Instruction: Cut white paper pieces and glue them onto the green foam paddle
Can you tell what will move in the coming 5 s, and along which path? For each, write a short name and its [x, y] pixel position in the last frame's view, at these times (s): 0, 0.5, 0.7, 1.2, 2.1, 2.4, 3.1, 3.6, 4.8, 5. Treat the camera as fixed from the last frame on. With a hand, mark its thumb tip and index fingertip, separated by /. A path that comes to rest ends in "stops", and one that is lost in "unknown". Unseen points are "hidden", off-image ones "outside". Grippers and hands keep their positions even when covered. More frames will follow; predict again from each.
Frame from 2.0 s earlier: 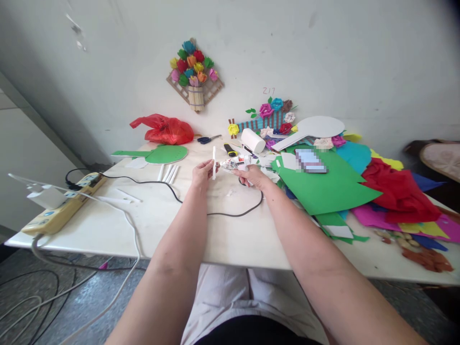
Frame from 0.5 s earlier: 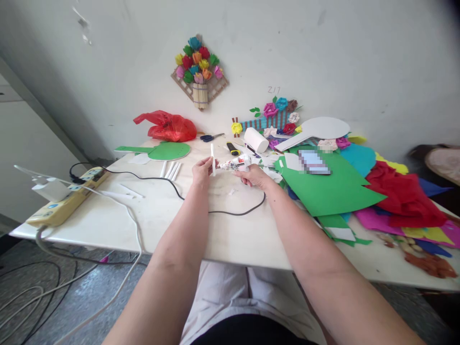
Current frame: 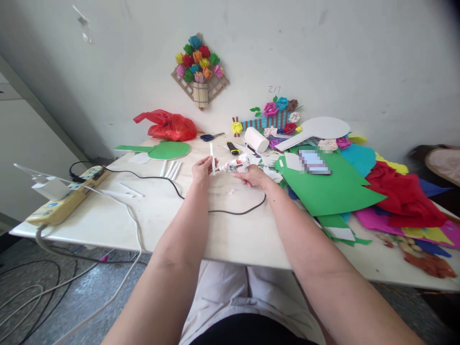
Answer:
rolled white paper tube: [212, 158] [211, 159] [210, 158] [211, 159] [207, 155] [207, 154] [204, 155] [211, 155] [220, 158] [227, 163]
white hot glue gun with orange trigger: [236, 166] [236, 166] [236, 166] [236, 165] [237, 165] [237, 166] [234, 171] [237, 165] [242, 157] [248, 156]
left hand: [213, 157]/[212, 157] [211, 156]/[211, 157] [210, 156]/[209, 157] [212, 156]/[210, 156] [208, 154]/[207, 153] [208, 154]/[208, 151] [204, 154]/[203, 150] [211, 155]/[209, 151] [221, 157]/[220, 155] [228, 161]/[228, 160]
right hand: [233, 175]/[241, 179] [232, 176]/[242, 180] [232, 176]/[242, 180] [231, 174]/[240, 179] [232, 166]/[234, 175] [232, 165]/[233, 175] [229, 172]/[231, 182] [234, 164]/[234, 175] [241, 158]/[241, 165] [252, 152]/[254, 156]

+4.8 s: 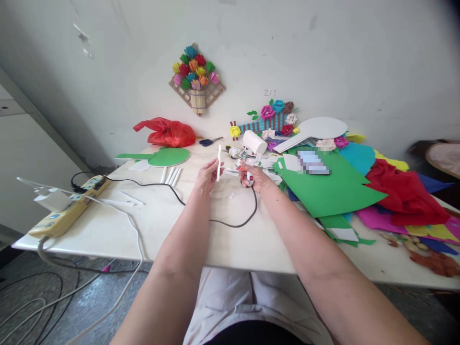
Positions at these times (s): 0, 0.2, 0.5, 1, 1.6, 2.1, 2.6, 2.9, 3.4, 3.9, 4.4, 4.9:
rolled white paper tube: [219, 163] [226, 168] [227, 176] [234, 177] [233, 187] [224, 172] [220, 170] [221, 170] [218, 169] stops
white hot glue gun with orange trigger: [241, 161] [246, 160] [252, 150] [255, 155] [250, 156] [245, 163] [245, 167] [242, 169] stops
left hand: [219, 162]/[219, 160] [227, 166]/[226, 164] [233, 171]/[233, 170] [236, 175]/[236, 173] [239, 176]/[236, 179] [224, 163]/[223, 166] [216, 160]/[218, 161] [216, 161]/[218, 161] [214, 160]/[215, 161] stops
right hand: [240, 162]/[239, 169] [251, 156]/[253, 159] [248, 156]/[253, 156] [244, 158]/[250, 157] [236, 162]/[241, 159] [249, 155]/[248, 162] [244, 163]/[244, 175] [239, 166]/[239, 178] [239, 170]/[240, 181] [244, 166]/[245, 179] [239, 171]/[242, 182] [243, 172]/[244, 182]

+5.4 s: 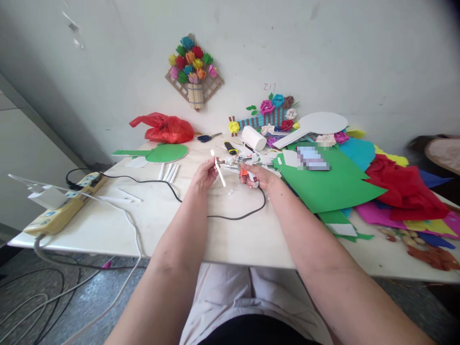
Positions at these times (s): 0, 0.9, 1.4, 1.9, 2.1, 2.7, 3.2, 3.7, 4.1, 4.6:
rolled white paper tube: [218, 169] [219, 169] [216, 166] [210, 163] stops
left hand: [216, 158]/[216, 159] [217, 158]/[218, 159] [212, 157]/[213, 157] [205, 155]/[207, 156] stops
right hand: [241, 164]/[242, 174] [241, 165]/[243, 175] [239, 169]/[242, 178] [239, 173]/[242, 182] [242, 171]/[244, 182] [241, 172]/[245, 181] stops

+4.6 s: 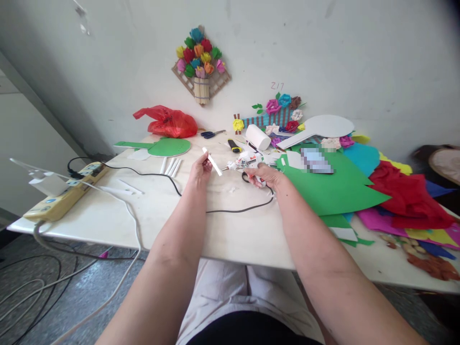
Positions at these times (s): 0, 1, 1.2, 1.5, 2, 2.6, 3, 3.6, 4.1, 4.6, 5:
right hand: [243, 171]/[251, 179] [243, 170]/[251, 178] [243, 170]/[250, 177] [243, 170]/[250, 177] [243, 171]/[251, 178] [243, 170]/[250, 176] [243, 170]/[250, 177] [243, 166]/[247, 175] [240, 162]/[240, 175] [237, 164]/[238, 176] [236, 165]/[238, 178]

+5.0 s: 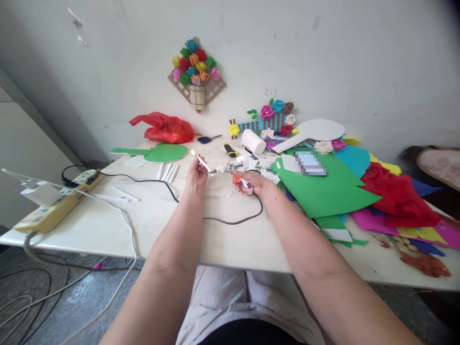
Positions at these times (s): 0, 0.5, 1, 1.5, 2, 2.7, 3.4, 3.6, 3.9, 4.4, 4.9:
rolled white paper tube: [202, 163] [202, 163] [206, 164] [208, 165] [203, 162] [208, 164] [208, 163] [209, 164] [210, 164] stops
left hand: [197, 156]/[198, 157] [195, 157]/[196, 157] [201, 157]/[202, 157] [203, 156]/[204, 157] [198, 155]/[199, 156] [202, 155]/[203, 157] [204, 154]/[204, 157] [205, 155]/[206, 156] stops
right hand: [233, 170]/[235, 183] [233, 176]/[235, 186] [241, 167]/[240, 178] [238, 170]/[238, 180] stops

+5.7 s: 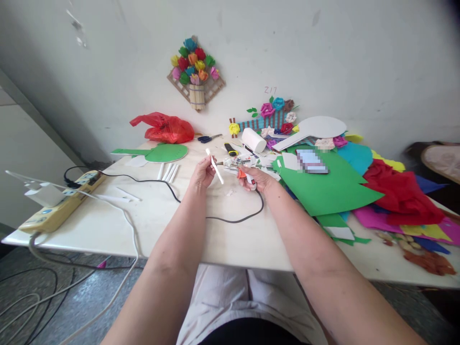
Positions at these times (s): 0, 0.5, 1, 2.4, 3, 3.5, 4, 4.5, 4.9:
rolled white paper tube: [215, 166] [216, 167] [217, 167] [198, 161] [206, 163] [209, 163] [211, 162] [215, 161] [217, 161]
white hot glue gun with orange trigger: [241, 167] [241, 170] [241, 168] [223, 165] [217, 165] [222, 169] stops
left hand: [213, 156]/[213, 158] [213, 156]/[213, 159] [214, 156]/[215, 159] [191, 150]/[192, 155] [201, 152]/[201, 157] [203, 152]/[204, 154] [203, 152]/[204, 156] stops
right hand: [239, 166]/[239, 177] [237, 170]/[239, 179] [238, 169]/[239, 178] [222, 172]/[222, 164] [216, 166]/[216, 167] [224, 176]/[220, 172] [220, 174]/[220, 169] [224, 170]/[227, 169] [228, 168]/[231, 169]

